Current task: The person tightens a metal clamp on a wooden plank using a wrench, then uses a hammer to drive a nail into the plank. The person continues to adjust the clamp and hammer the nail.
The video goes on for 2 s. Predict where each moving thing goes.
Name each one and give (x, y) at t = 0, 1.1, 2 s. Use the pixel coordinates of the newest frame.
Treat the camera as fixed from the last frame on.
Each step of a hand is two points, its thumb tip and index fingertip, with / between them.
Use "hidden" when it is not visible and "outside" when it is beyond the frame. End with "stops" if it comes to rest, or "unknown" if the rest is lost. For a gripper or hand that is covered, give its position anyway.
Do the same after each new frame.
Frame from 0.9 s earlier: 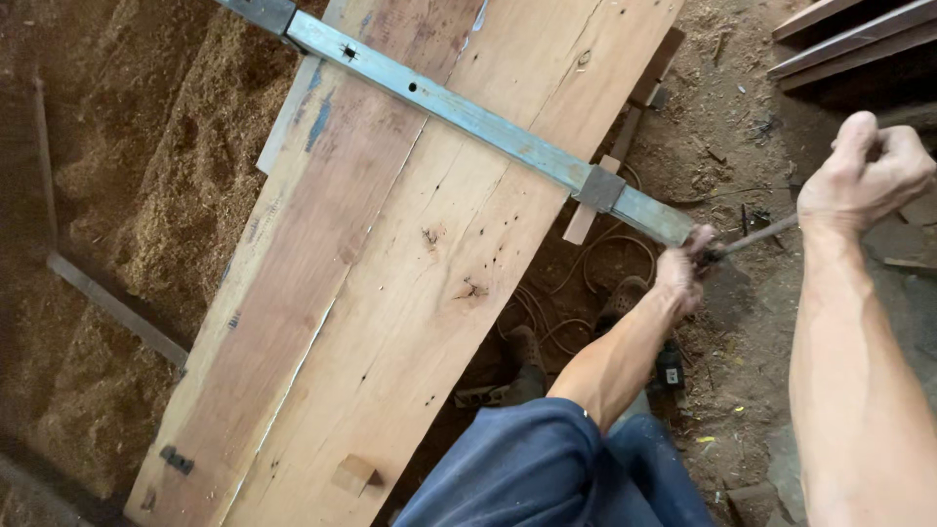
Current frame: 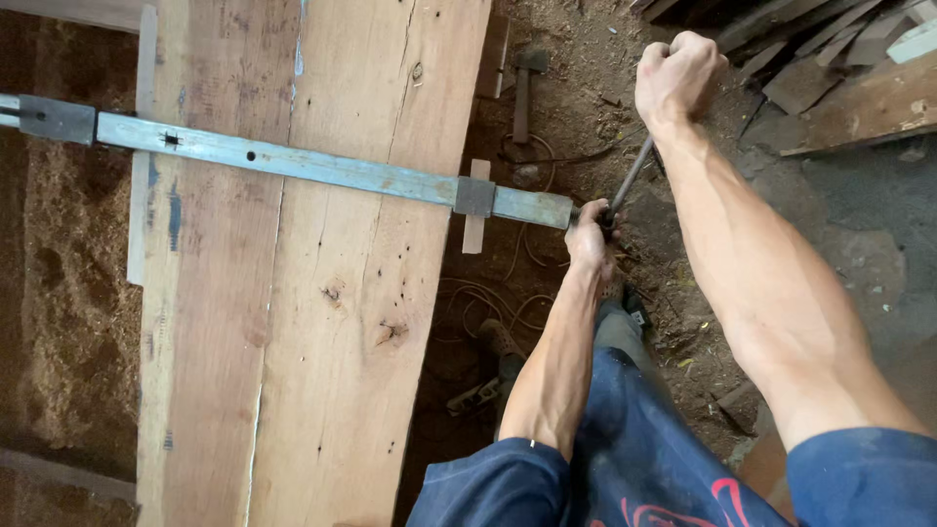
metal clamp screw handle rod: (632, 174) (595, 190) (646, 163)
left hand: (602, 201)/(606, 204) (586, 214)/(564, 216) (636, 139)/(646, 148)
right hand: (671, 47)/(666, 63) (562, 152)/(572, 146) (654, 145)/(656, 150)

